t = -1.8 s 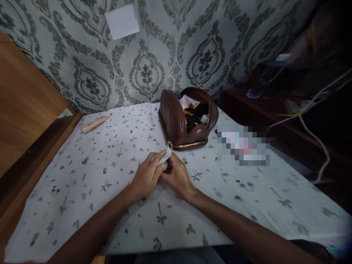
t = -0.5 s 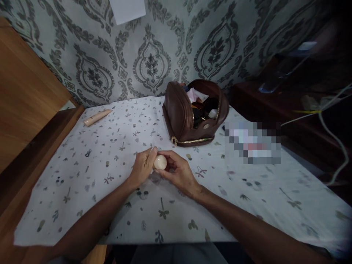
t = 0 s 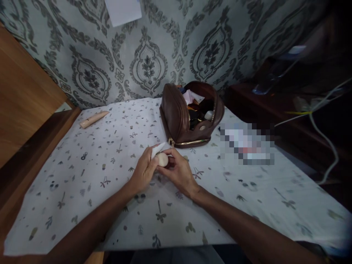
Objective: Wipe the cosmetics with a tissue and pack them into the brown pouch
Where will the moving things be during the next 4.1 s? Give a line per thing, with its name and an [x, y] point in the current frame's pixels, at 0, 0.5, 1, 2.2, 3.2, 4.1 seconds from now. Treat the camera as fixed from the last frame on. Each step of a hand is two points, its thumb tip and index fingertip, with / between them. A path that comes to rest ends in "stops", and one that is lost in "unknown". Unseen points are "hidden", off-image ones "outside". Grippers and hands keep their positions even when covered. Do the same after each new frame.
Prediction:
small bottle with round cream cap: [162, 159] [162, 155] [163, 158] [161, 161] [167, 156] [202, 81]
right hand: [156, 166]/[160, 156] [158, 161]/[163, 154] [159, 164]/[160, 152] [158, 169]/[159, 158] [162, 168]/[166, 152] [201, 87]/[202, 82]

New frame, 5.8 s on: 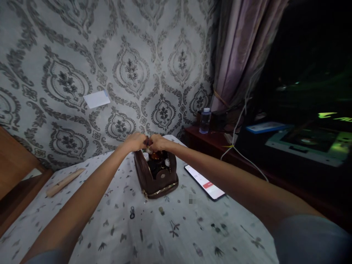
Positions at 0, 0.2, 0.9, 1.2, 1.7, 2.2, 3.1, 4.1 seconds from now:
left hand: [146, 147]/[146, 144] [144, 147]/[146, 145] [142, 146]/[145, 146] [143, 146]/[145, 146] [144, 145]/[146, 145] [144, 144]/[148, 142] [58, 186]/[62, 181] [59, 194]/[65, 187]

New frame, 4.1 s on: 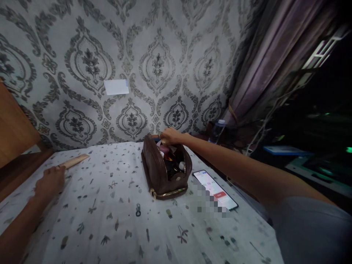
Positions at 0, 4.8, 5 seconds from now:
white tissue: hidden [87, 197] [111, 222]
peach cosmetic tube: [70, 164] [95, 178] [125, 197]
left hand: [62, 177]/[67, 171] [90, 184]/[87, 183] [116, 226]/[115, 217]
right hand: [165, 142]/[163, 141] [112, 196]/[110, 193] [121, 198]/[119, 204]

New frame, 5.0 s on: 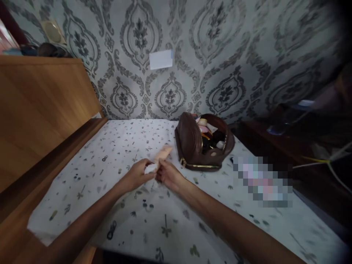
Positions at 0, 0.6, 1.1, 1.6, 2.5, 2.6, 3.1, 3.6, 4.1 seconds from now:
white tissue: [151, 169] [181, 192] [155, 163] [181, 185] [173, 178] [163, 174] [174, 175] [155, 163] [170, 171]
peach cosmetic tube: [161, 156] [164, 170] [172, 172] [163, 172] [166, 171] [173, 172] [165, 167] [170, 173] [165, 170]
left hand: [154, 171]/[153, 167] [178, 194]/[182, 175] [155, 167]/[155, 158] [176, 189]/[182, 172] [164, 180]/[175, 169] [158, 175]/[165, 163] [166, 180]/[175, 166] [154, 167]/[156, 156] [172, 175]/[173, 168]
right hand: [158, 157]/[156, 160] [174, 177]/[173, 177] [176, 179]/[176, 165] [175, 184]/[176, 176] [176, 181]/[178, 178] [175, 177]/[178, 179] [179, 173]/[178, 176] [182, 170]/[181, 178] [176, 180]/[176, 176]

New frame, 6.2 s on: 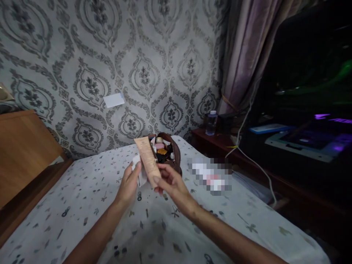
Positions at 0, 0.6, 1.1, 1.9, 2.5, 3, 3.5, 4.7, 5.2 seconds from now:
white tissue: [138, 165] [138, 182] [136, 193] [140, 192] [142, 191] hidden hidden hidden hidden
peach cosmetic tube: [149, 161] [162, 147] [160, 146] [163, 148] [162, 149] [162, 146] stops
brown leather pouch: [167, 154] [167, 154] [167, 154] [167, 154] [167, 154] [167, 154] [164, 162] [159, 161] [160, 162]
left hand: [141, 162]/[143, 162] [146, 184]/[151, 181] [145, 193]/[148, 190] unknown
right hand: [153, 177]/[154, 167] [161, 146]/[168, 150] [162, 152]/[163, 152] [159, 144]/[163, 147] [162, 144]/[160, 146] unknown

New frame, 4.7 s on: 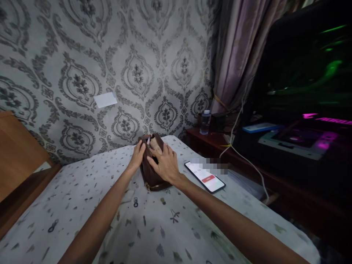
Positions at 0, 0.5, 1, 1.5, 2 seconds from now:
left hand: [143, 144]/[143, 141] [142, 132]/[142, 136] [146, 126]/[146, 129] [148, 127]/[147, 124] [152, 137]/[157, 132]

